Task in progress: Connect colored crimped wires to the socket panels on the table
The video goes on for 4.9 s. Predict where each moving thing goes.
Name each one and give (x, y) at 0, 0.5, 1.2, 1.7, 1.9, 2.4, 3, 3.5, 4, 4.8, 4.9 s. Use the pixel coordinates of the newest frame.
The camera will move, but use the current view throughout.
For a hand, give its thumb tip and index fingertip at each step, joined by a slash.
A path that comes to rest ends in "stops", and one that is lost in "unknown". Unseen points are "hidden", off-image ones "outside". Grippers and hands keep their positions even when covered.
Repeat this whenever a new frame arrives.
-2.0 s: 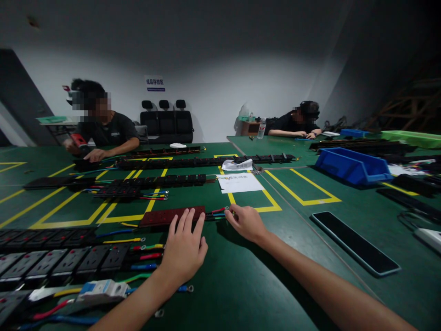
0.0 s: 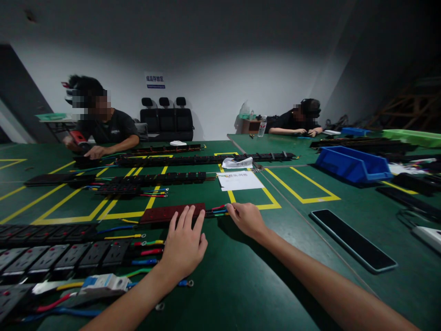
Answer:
dark red socket panel with colored wires: (173, 216) (173, 216) (173, 216) (172, 218) (173, 218) (173, 221) (173, 221) (173, 221) (172, 222) (175, 225) (175, 225)
left hand: (201, 232)/(204, 211) (203, 232)/(204, 211) (204, 233)/(204, 212) (202, 234)/(204, 215) (201, 234)/(205, 218) (201, 233)/(204, 227) (201, 232)/(204, 220) (201, 232)/(204, 211) (203, 233)/(205, 211) (204, 233)/(207, 216) (204, 233)/(208, 216)
right hand: (228, 205)/(234, 217) (228, 205)/(233, 218) (228, 205)/(233, 217) (227, 205)/(233, 218) (228, 206)/(234, 218) (228, 206)/(234, 218) (231, 210)/(230, 213) (231, 209)/(228, 211) (231, 213)/(223, 209) (235, 216)/(229, 219) (235, 218)/(229, 220)

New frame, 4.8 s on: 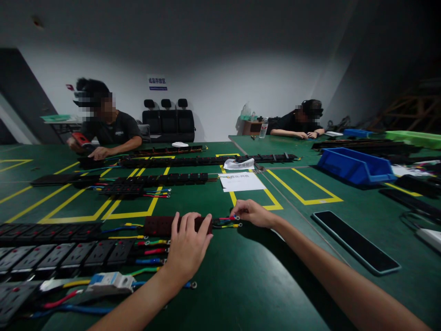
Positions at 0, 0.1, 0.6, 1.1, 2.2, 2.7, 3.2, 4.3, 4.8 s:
right hand: (237, 216)/(231, 219) (237, 218)/(231, 221) (238, 220)/(231, 222) (236, 224)/(227, 220) (235, 223)/(226, 224) (232, 214)/(232, 210) (239, 209)/(232, 210) (241, 210)/(238, 219) (242, 207)/(237, 213)

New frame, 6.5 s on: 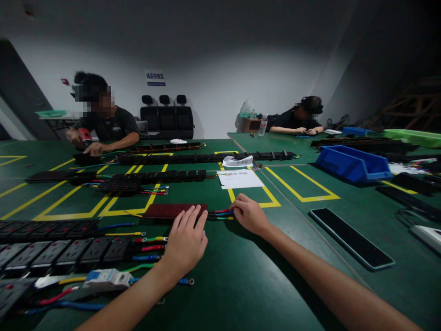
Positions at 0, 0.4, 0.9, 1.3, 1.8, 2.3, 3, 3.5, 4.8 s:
right hand: (237, 208)/(231, 212) (237, 208)/(231, 212) (224, 218)/(226, 209) (226, 211)/(234, 211) (229, 210)/(234, 216) (228, 212)/(233, 215) (227, 209)/(230, 211) (229, 206)/(232, 209) (230, 205)/(232, 206)

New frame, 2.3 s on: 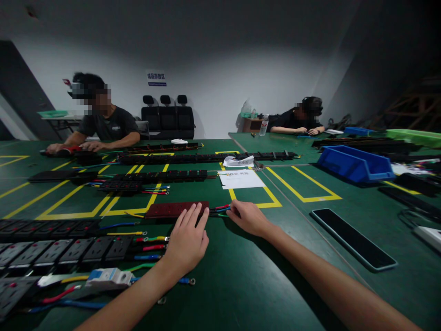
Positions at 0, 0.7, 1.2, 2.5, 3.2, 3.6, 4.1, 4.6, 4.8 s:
right hand: (228, 212)/(234, 215) (228, 209)/(231, 210) (230, 206)/(233, 209) (231, 205)/(233, 206) (234, 200)/(238, 208) (234, 201)/(239, 212) (239, 197)/(243, 208) stops

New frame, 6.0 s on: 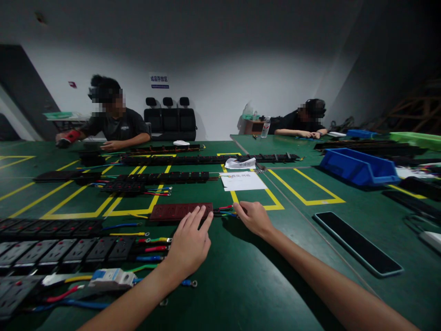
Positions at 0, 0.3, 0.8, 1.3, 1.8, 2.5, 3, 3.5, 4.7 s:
right hand: (234, 203)/(241, 219) (233, 205)/(241, 220) (240, 199)/(242, 212) (235, 203)/(238, 212) (235, 204)/(236, 208) (235, 204)/(239, 214) (235, 203)/(236, 207) (235, 203)/(238, 213) (234, 204)/(238, 214)

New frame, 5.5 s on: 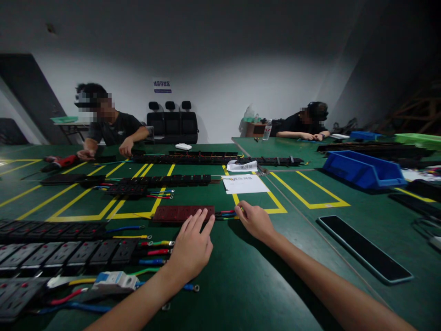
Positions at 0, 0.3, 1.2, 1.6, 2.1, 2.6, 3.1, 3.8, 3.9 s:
right hand: (236, 207)/(238, 211) (236, 207)/(240, 217) (237, 207)/(241, 217) (240, 205)/(245, 220) (240, 203)/(244, 219) (240, 204)/(244, 221) (240, 205)/(244, 220) (241, 203)/(243, 215) (242, 203)/(243, 215)

